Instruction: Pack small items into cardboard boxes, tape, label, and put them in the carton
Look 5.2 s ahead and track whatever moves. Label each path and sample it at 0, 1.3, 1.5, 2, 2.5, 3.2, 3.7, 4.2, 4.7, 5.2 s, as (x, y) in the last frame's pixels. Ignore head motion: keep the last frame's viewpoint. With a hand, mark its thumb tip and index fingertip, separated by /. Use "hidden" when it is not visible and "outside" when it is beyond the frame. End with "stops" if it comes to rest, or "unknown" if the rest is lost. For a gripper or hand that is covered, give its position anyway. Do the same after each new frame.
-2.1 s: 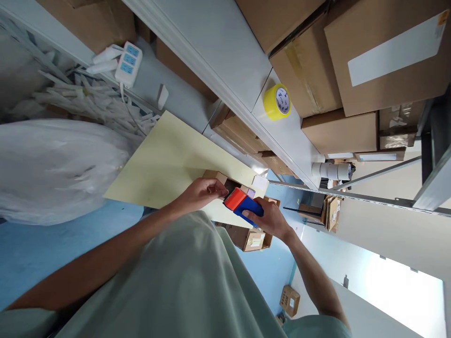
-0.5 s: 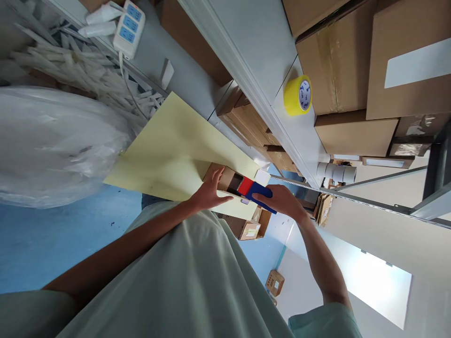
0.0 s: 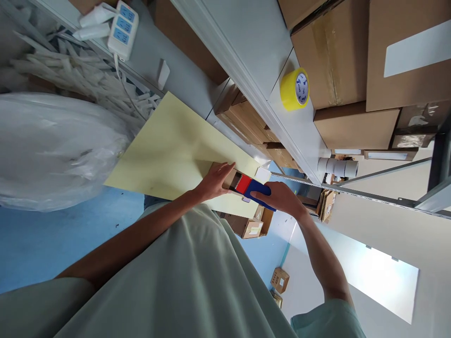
small brown cardboard box: (227, 177) (233, 182) (233, 182) (235, 183) (235, 183) (234, 183) (233, 181) (239, 183) (235, 180) (201, 172)
orange and blue tape dispenser: (253, 190) (257, 196) (253, 193) (250, 191) (259, 194) (258, 195) (256, 195) (261, 191) (261, 189) (228, 196)
left hand: (231, 190)/(236, 163) (225, 185)/(232, 177) (224, 184)/(231, 176) (229, 191)/(234, 175) (233, 198)/(230, 176) (229, 198)/(231, 176) (227, 197)/(231, 176) (240, 190)/(232, 173) (227, 177)/(219, 179) (177, 186)/(171, 170)
right hand: (250, 192)/(264, 198) (255, 198)/(261, 200) (251, 196)/(256, 193) (249, 192)/(249, 189) (259, 197)/(260, 194) (258, 197)/(259, 194) (254, 198)/(253, 197) (261, 192)/(259, 195) (262, 189)/(254, 191) (228, 199)/(222, 196)

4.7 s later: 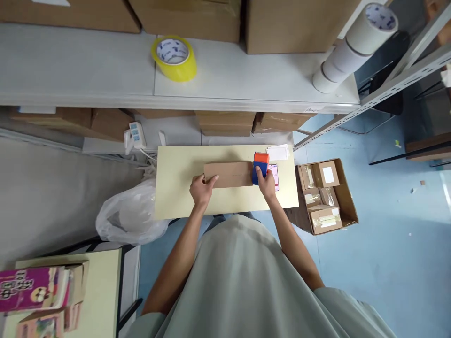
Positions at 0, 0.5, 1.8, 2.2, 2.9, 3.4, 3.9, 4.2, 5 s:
small brown cardboard box: (228, 175) (200, 184) (196, 184) (196, 184) (196, 184) (197, 184) (200, 182) (200, 183) (204, 184)
orange and blue tape dispenser: (260, 167) (233, 192) (241, 186) (241, 184) (238, 184) (229, 199) (232, 192) (239, 174) (223, 200)
left hand: (215, 176)/(209, 182) (185, 203)/(176, 193) (215, 175)/(213, 165) (213, 174)/(213, 164) (214, 175)/(214, 165) (220, 182)/(224, 180) (217, 182)/(221, 181) (218, 182)/(221, 181) (217, 176)/(217, 168)
right hand: (256, 167)/(257, 173) (229, 195)/(231, 195) (240, 196)/(240, 183) (240, 194)/(241, 182) (237, 194)/(238, 182) (233, 202)/(230, 200) (237, 195)/(234, 193) (241, 179)/(239, 174) (228, 204)/(223, 205)

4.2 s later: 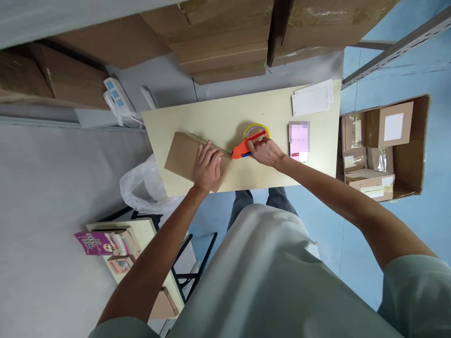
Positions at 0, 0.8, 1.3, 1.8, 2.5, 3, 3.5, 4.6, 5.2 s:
small brown cardboard box: (197, 161) (201, 163) (199, 164) (200, 164) (207, 160) (207, 161) (208, 160) (200, 162) (180, 183)
orange and blue tape dispenser: (250, 142) (233, 176) (245, 143) (247, 134) (245, 173) (258, 140) (258, 135) (243, 138) outside
left hand: (220, 158)/(226, 154) (216, 151)/(217, 136) (215, 153)/(216, 140) (207, 149)/(195, 135) (231, 162)/(232, 150) stops
right hand: (253, 149)/(251, 142) (238, 182)/(233, 181) (247, 151)/(246, 145) (244, 145)/(246, 134) (250, 178)/(244, 177) (260, 149)/(258, 140) (259, 146)/(256, 135) (235, 146)/(243, 137) outside

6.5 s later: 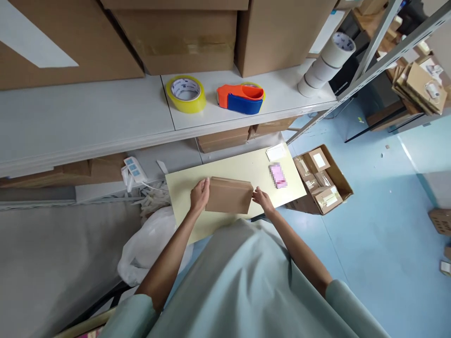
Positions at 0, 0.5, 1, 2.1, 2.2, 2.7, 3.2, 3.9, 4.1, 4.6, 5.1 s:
small brown cardboard box: (229, 195) (235, 189) (234, 189) (242, 185) (243, 184) (244, 184) stops
left hand: (208, 179)/(211, 183) (211, 192)/(215, 196) (222, 189)/(214, 190) (224, 193)/(225, 190) (227, 195)/(227, 190) (233, 200)/(225, 195) (236, 207)/(228, 199) (269, 163)/(264, 155) (269, 163)/(264, 155) (270, 161)/(266, 154) (270, 155)/(266, 153)
right hand: (256, 185)/(249, 191) (263, 181)/(255, 187) (254, 182)/(252, 187) (260, 186)/(259, 185) (262, 187)/(262, 185) (263, 191)/(262, 190) (269, 193)/(262, 186) (283, 154)/(282, 153) (282, 155)/(280, 154) (284, 153)/(281, 154) (284, 152)/(283, 153)

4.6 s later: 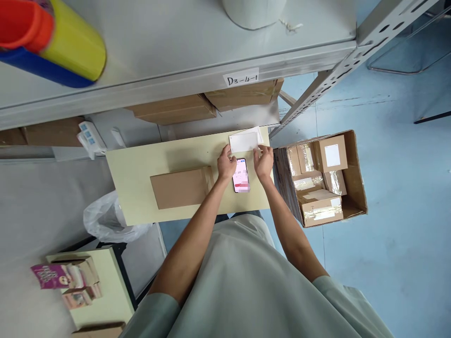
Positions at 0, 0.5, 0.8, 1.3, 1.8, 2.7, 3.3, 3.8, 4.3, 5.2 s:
white shipping label: (244, 141) (246, 142) (246, 141) (247, 140) (220, 144) (221, 145) (172, 191) (200, 205) (197, 214) (190, 229)
left hand: (235, 156)/(231, 144) (234, 148)/(231, 143) (236, 147)/(233, 142) (233, 138)/(233, 143) (210, 138)/(210, 144) (204, 139)/(206, 145) (160, 187)/(165, 184) (143, 219)/(153, 195) (130, 211)/(159, 223) (172, 256)/(172, 258)
right hand: (256, 148)/(256, 147) (259, 146)/(260, 146) (259, 147)/(260, 145) (238, 150)/(236, 152) (233, 133)/(236, 145) (233, 135)/(237, 141) (221, 136)/(227, 149) (205, 203)/(213, 197) (205, 210)/(212, 204) (201, 218)/(210, 209)

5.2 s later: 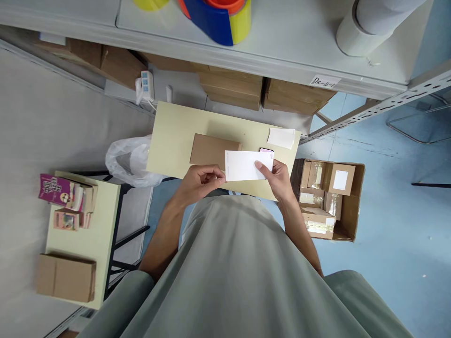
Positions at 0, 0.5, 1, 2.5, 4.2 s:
white shipping label: (249, 165) (247, 171) (228, 169) (103, 162) (144, 163)
left hand: (226, 181)/(222, 185) (225, 187)/(221, 190) (205, 184)/(204, 189) (101, 164)/(103, 168) (121, 127)/(125, 118)
right hand: (256, 162)/(254, 165) (254, 167)/(253, 170) (235, 165)/(236, 167) (99, 161)/(104, 167) (143, 165)/(157, 172)

